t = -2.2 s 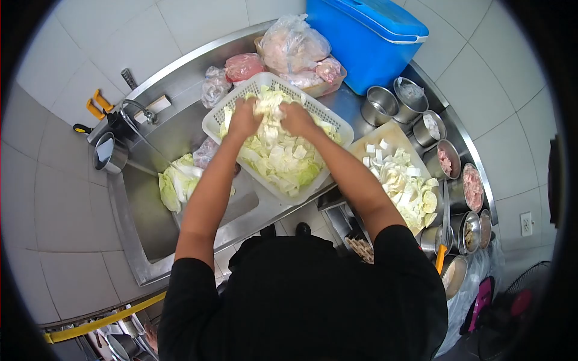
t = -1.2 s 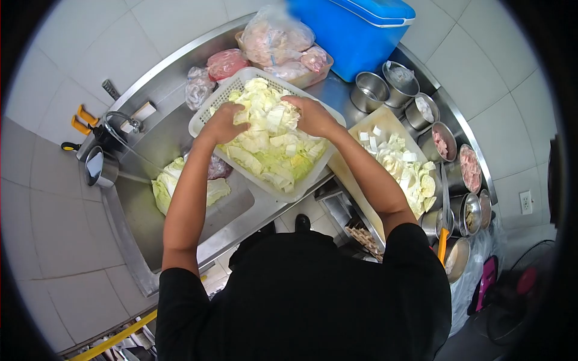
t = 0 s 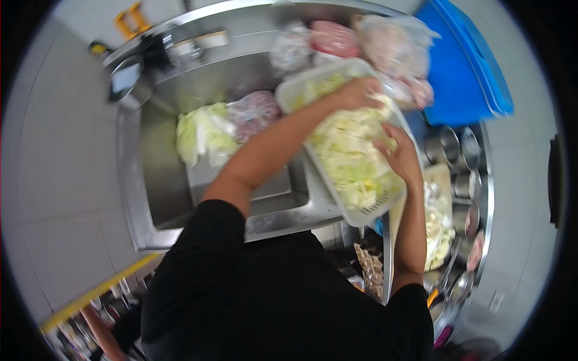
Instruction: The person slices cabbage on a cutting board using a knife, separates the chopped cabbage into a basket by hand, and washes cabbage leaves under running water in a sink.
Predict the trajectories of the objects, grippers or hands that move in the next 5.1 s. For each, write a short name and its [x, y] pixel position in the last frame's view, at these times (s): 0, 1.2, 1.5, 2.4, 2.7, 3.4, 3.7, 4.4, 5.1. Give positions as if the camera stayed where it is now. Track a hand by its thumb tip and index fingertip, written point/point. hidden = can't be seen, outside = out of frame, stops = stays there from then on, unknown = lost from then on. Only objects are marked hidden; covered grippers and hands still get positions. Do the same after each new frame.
pile of chopped cabbage leaves: [354, 149] [365, 165] [369, 151] [367, 154] [367, 154] [367, 154] [367, 154] [367, 154] [359, 160]
handful of white cabbage chunks: [435, 226] [435, 226] [435, 226] [435, 226] [431, 234] [446, 227] [459, 235] [380, 119] [373, 129]
left hand: [383, 107]/[380, 95] [390, 141]/[381, 139] [355, 126]/[355, 107] [422, 242]/[443, 212] [429, 243]/[446, 220] [447, 241]/[454, 221] [459, 251]/[467, 228] [390, 128]/[378, 107] [380, 113]/[360, 100]
right hand: [377, 141]/[383, 125] [403, 129]/[393, 136] [372, 170]/[378, 157] [413, 269]/[444, 261] [416, 248]/[445, 239] [435, 238]/[457, 231] [447, 247]/[469, 240] [379, 154]/[390, 116] [386, 161]/[395, 127]

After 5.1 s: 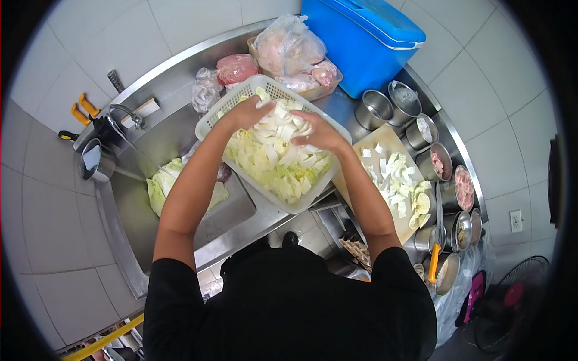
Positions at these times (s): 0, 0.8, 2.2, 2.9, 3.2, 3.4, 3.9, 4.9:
pile of chopped cabbage leaves: [278, 155] [275, 153] [273, 142] [278, 151] [275, 150] [270, 150] [269, 139] [277, 150]
left hand: [273, 109]/[260, 107] [258, 117]/[252, 115] [276, 163]/[284, 136] [283, 116]/[279, 104] [260, 90]/[257, 90] [247, 86]/[251, 85] [291, 180]/[285, 175] [275, 132]/[273, 128]
right hand: [294, 144]/[292, 113] [287, 144]/[291, 124] [299, 151]/[297, 132] [303, 155]/[306, 133] [270, 147]/[271, 129] [263, 114]/[266, 101] [295, 130]/[298, 113] [277, 135]/[277, 131]

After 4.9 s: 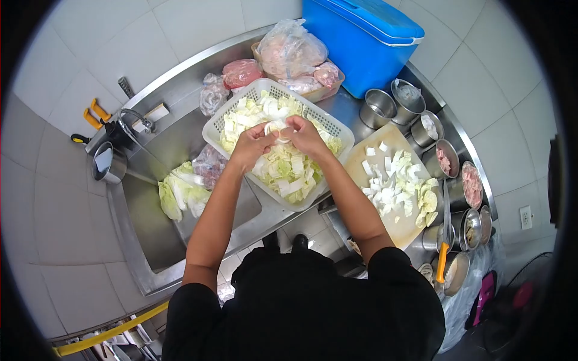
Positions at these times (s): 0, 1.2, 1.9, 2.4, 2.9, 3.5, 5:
pile of chopped cabbage leaves: [280, 149] [306, 146] [306, 148] [279, 141] [285, 145] [283, 144] [282, 153]
clump of pale cabbage slices: [428, 200] [428, 200] [428, 187] [425, 188] [432, 191] [427, 163] [264, 106]
left hand: [277, 131]/[275, 127] [275, 128]/[266, 106] [295, 135]/[285, 111] [313, 173]/[317, 140] [266, 120]/[262, 103] [252, 131]/[256, 116] [259, 117]/[256, 107]
right hand: [279, 134]/[279, 131] [349, 151]/[348, 138] [422, 201]/[428, 189] [420, 201]/[427, 184] [430, 200]/[441, 188] [427, 167]/[433, 152] [276, 114]/[275, 103]

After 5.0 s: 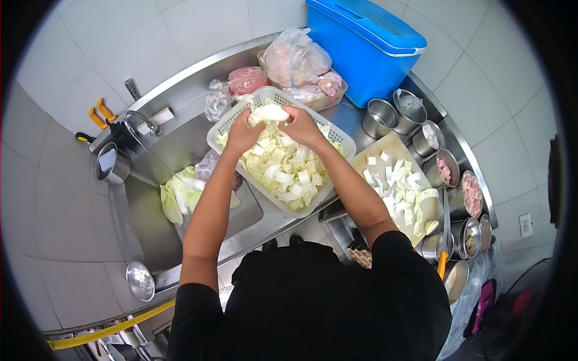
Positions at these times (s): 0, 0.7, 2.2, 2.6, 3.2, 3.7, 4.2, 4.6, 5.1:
pile of chopped cabbage leaves: [284, 161] [281, 160] [281, 153] stops
left hand: [263, 124]/[260, 114] [255, 121]/[257, 113] [257, 150]/[257, 138] [270, 130]/[272, 130] [274, 134]/[275, 129] [271, 136]/[271, 128] [264, 139]/[263, 133] [269, 139]/[269, 129] [275, 141]/[274, 135]
right hand: [280, 122]/[279, 111] [279, 126]/[275, 111] [286, 132]/[282, 122] [304, 146]/[298, 128] [280, 134]/[281, 125] [284, 133]/[285, 127] [277, 135]/[278, 129] [280, 140]/[276, 128] [280, 135]/[282, 124]

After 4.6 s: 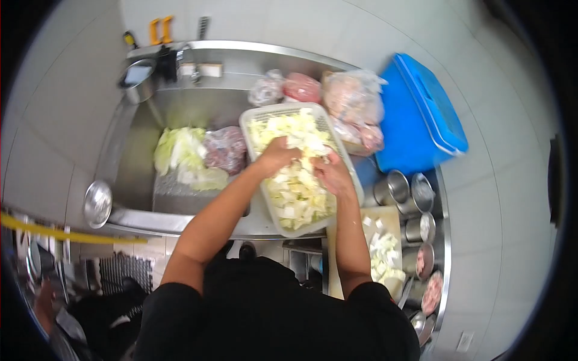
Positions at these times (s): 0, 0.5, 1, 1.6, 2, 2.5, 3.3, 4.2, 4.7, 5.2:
small steel bowl: [98, 204] [98, 204] [98, 204] [98, 204] [98, 204] [98, 204] [99, 203] [167, 202] stops
small cabbage wedge: [388, 302] [388, 302] [388, 302] [388, 302] [388, 302] [388, 302] [388, 302] [388, 302] [390, 295] [392, 288]
left hand: [303, 154]/[306, 144] [305, 157]/[306, 152] [301, 190]/[305, 165] [282, 131]/[281, 121] [271, 137]/[276, 125] [106, 196]/[92, 187] [93, 216]/[83, 213] [160, 194]/[162, 192] [166, 155]/[167, 156] [188, 107]/[186, 103]
right hand: [311, 160]/[313, 147] [313, 155]/[319, 147] [324, 137]/[327, 135] [311, 146]/[308, 130] [290, 163]/[291, 141] [301, 155]/[304, 135] [325, 160]/[327, 152] [365, 272]/[372, 268] [387, 289]/[391, 285] [384, 299]/[391, 295]

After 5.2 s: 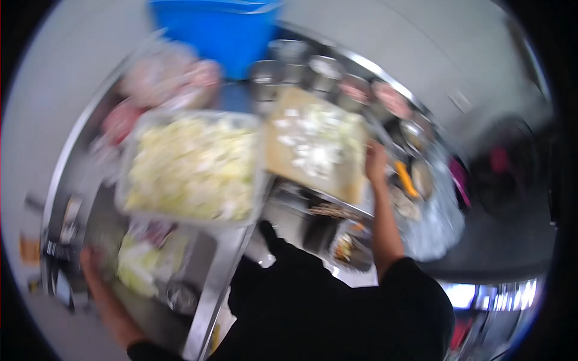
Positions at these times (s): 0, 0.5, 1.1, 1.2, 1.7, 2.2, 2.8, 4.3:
small cabbage wedge: [366, 137] [361, 130] [358, 119] [341, 113] [215, 141] [171, 162] [179, 162] hidden
left hand: [100, 247]/[96, 247] [104, 246]/[95, 240] [249, 154]/[247, 139] [269, 144]/[268, 130] [197, 149]/[199, 137] [185, 162]/[166, 153] [192, 160]/[180, 150] [191, 152]/[178, 145]
right hand: [368, 150]/[368, 142] [368, 141]/[372, 144] [353, 126]/[352, 112] [336, 124]/[331, 106] [219, 145]/[208, 136] [190, 148]/[188, 135] [196, 147]/[190, 147] [195, 165]/[193, 152]

